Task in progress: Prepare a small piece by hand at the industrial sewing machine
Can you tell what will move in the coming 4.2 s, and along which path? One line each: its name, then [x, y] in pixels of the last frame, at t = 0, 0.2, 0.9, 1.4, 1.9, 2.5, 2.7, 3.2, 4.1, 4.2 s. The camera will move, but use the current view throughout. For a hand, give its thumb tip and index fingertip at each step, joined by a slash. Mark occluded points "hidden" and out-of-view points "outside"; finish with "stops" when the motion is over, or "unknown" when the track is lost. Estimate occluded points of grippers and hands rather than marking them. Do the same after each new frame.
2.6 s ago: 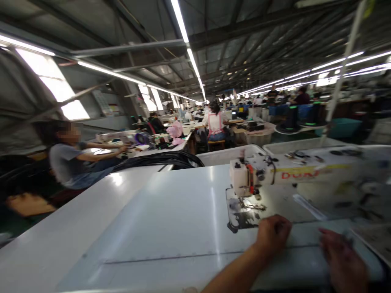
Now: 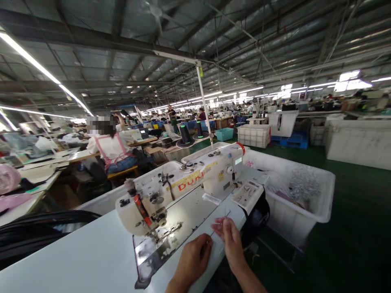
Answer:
pink thread snips: [221, 227] [215, 225] [200, 221] [204, 219] stops
left hand: [210, 243]/[211, 247] [211, 241]/[211, 247] [210, 239]/[211, 242] [208, 234]/[209, 239] stops
right hand: [233, 220]/[226, 220] [241, 218]/[236, 214] [203, 219]/[201, 214] [247, 166]/[248, 167] unknown

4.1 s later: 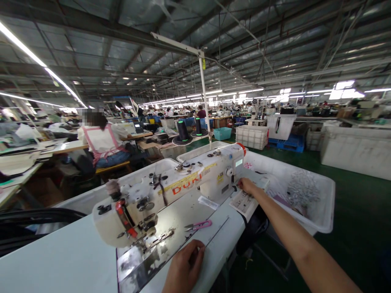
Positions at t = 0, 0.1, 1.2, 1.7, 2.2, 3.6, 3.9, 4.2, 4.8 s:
small orange-tan piece: hidden hidden [213, 258] outside outside outside outside outside outside
left hand: [203, 249]/[203, 254] [203, 249]/[203, 254] [204, 277]/[202, 250] outside outside outside outside outside outside
right hand: [240, 186]/[239, 186] [239, 188]/[239, 188] [214, 255]/[215, 251] outside outside outside/[137, 292] [148, 279]/[148, 274] outside outside

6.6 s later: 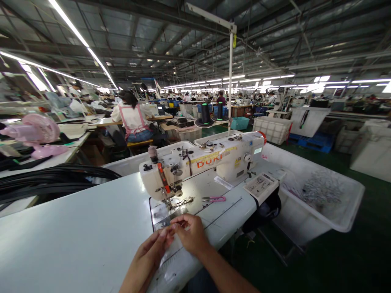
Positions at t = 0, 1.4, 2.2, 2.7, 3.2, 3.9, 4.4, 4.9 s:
small orange-tan piece: [170, 230] [164, 240] [162, 237] stops
left hand: [166, 232]/[171, 229] [160, 235]/[164, 236] [161, 238]/[164, 233] [158, 240]/[163, 238] [161, 238]/[162, 241] [157, 237]/[159, 240] [159, 239]/[164, 238] [159, 240]/[164, 237]
right hand: [174, 226]/[170, 223] [169, 225]/[170, 223] [167, 230]/[164, 229] [163, 235]/[160, 235] [161, 243]/[166, 238] [161, 244]/[164, 236] [166, 235]/[167, 232] [165, 237]/[165, 234]

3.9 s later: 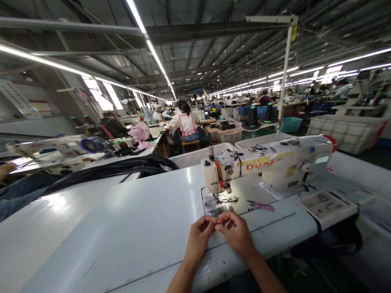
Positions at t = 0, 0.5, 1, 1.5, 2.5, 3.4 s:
right hand: [218, 226]/[220, 221] [222, 221]/[222, 219] [221, 222]/[220, 220] [220, 220]/[223, 218] [219, 222]/[221, 225] [224, 217]/[222, 223]

